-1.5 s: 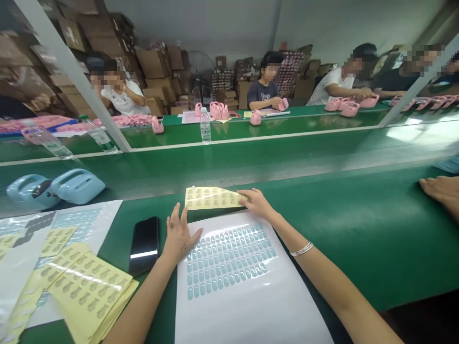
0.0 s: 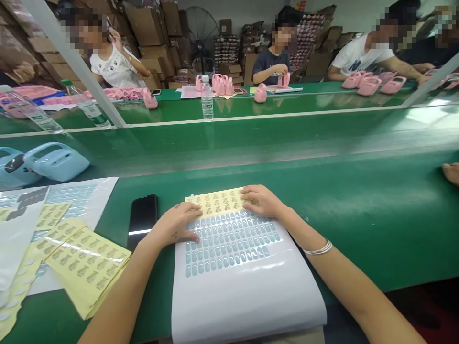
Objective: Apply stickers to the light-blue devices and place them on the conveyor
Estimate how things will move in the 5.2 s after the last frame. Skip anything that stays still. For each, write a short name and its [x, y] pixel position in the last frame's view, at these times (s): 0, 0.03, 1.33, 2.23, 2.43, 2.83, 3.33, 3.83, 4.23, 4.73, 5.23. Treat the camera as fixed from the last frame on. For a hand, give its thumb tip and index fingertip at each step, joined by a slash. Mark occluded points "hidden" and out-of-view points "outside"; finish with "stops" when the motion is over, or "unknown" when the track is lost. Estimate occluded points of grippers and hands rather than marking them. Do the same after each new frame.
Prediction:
left hand: [197, 239]/[201, 214] [197, 239]/[201, 214] [203, 237]/[205, 217] [217, 241]/[211, 216] [217, 242]/[212, 217] [216, 241]/[211, 217] [216, 240]/[214, 215] [217, 240]/[215, 215] [220, 242]/[217, 214] [223, 247]/[219, 214] [226, 242]/[220, 216]
right hand: [243, 205]/[241, 201] [243, 205]/[241, 202] [228, 226]/[220, 210] [226, 232]/[220, 215] [225, 232]/[219, 215] [225, 232]/[220, 214] [225, 232]/[219, 215] [226, 232]/[220, 214] [227, 229]/[223, 213] [227, 228]/[224, 216] [228, 227]/[223, 212]

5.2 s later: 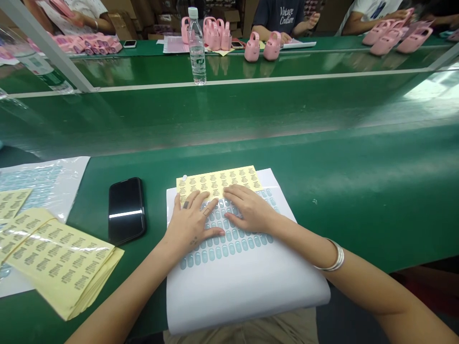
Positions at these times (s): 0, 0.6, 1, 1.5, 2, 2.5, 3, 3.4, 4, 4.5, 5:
small yellow sticker sheet: [218, 184] [217, 184] [217, 185] [217, 185] [217, 184] [217, 184] [217, 184] [216, 185] [215, 183] [216, 181] [257, 184]
left hand: [224, 230]/[216, 201] [224, 228]/[217, 200] [224, 227]/[217, 200] [225, 225]/[216, 199] [222, 220]/[216, 197] [222, 220]/[219, 198] [222, 221]/[219, 199] [220, 221]/[222, 205] [220, 220]/[212, 196] [214, 216]/[211, 194] [235, 235]/[235, 207]
right hand: [226, 214]/[221, 197] [227, 210]/[221, 197] [229, 210]/[222, 198] [230, 210]/[222, 198] [229, 209]/[221, 195] [229, 209]/[223, 195] [229, 209]/[222, 195] [229, 210]/[222, 196] [228, 210]/[220, 193] [234, 210]/[229, 192] [275, 212]/[270, 199]

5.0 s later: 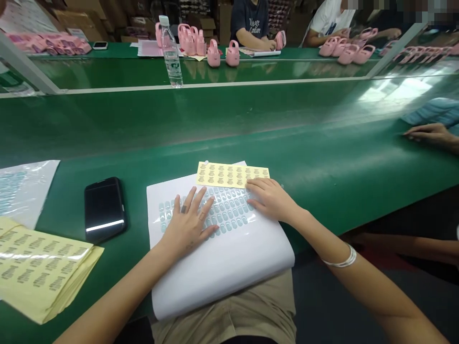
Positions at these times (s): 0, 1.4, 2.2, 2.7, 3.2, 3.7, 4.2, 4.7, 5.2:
small yellow sticker sheet: [232, 176] [243, 251] stops
left hand: [214, 222]/[213, 197] [265, 271]/[253, 241] [263, 268]/[253, 239] [263, 269]/[253, 240] [264, 276]/[253, 241] [267, 276]/[253, 240] [269, 279]/[253, 240] [277, 289]/[254, 240] [276, 290]/[253, 240]
right hand: [249, 199]/[244, 188] [254, 262]/[252, 228] [255, 259]/[251, 227] [253, 262]/[248, 231] [253, 261]/[251, 227] stops

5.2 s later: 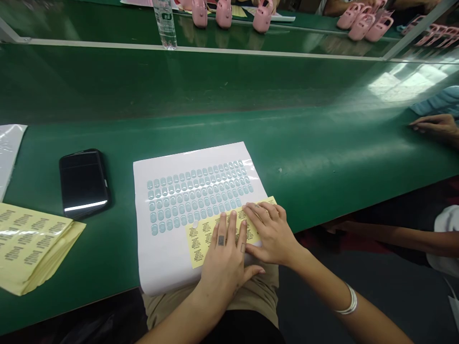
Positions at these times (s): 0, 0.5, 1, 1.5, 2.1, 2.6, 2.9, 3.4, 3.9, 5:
small yellow sticker sheet: [234, 231] [234, 231] [233, 227] [231, 231] [231, 230] [204, 183] [186, 135] [175, 112] [184, 141] [187, 144]
left hand: [264, 268]/[245, 221] [260, 268]/[245, 221] [254, 256]/[244, 219] [251, 256]/[244, 222] [252, 262]/[247, 224] [134, 145]/[127, 149] [148, 161]/[136, 168] [155, 165]/[144, 175] [151, 161]/[142, 173] [175, 173]/[172, 158]
right hand: [243, 240]/[242, 208] [243, 241]/[242, 208] [241, 244]/[243, 208] [242, 245]/[241, 209] [240, 248]/[242, 207] [217, 194]/[223, 168] [191, 141]/[198, 125] [184, 122]/[186, 110] [192, 150]/[192, 132] [196, 157]/[197, 139]

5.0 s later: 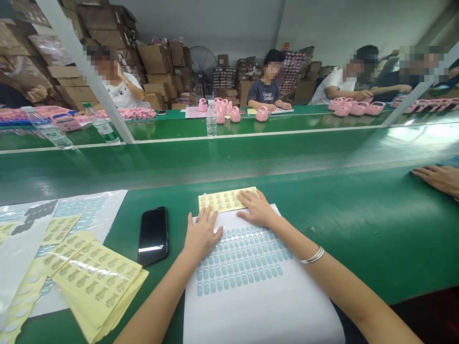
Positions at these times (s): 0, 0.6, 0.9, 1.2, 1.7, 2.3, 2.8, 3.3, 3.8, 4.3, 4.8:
left hand: [220, 226]/[217, 212] [218, 226]/[214, 212] [218, 225]/[215, 214] [218, 226]/[215, 211] [233, 243]/[224, 218] [231, 240]/[230, 216] [233, 244]/[225, 215] [235, 243]/[223, 216] stops
right hand: [236, 212]/[236, 197] [239, 211]/[238, 201] [240, 211]/[238, 202] [243, 210]/[239, 210] [238, 217]/[235, 212] [235, 212]/[230, 212] [234, 218]/[230, 218] [227, 240]/[217, 219] [226, 236]/[218, 217] [227, 235]/[219, 218] [197, 209]/[197, 214]

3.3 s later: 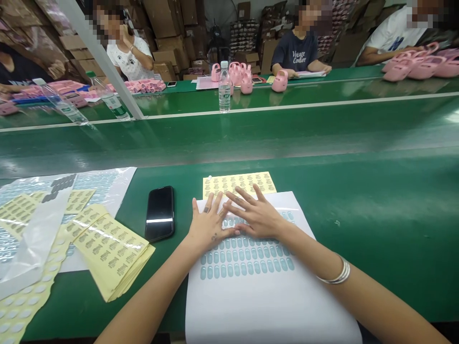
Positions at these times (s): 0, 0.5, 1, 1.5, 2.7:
right hand: [233, 225]/[223, 203] [232, 221]/[224, 201] [233, 220]/[225, 202] [201, 192]/[202, 196] [199, 182]/[196, 187]

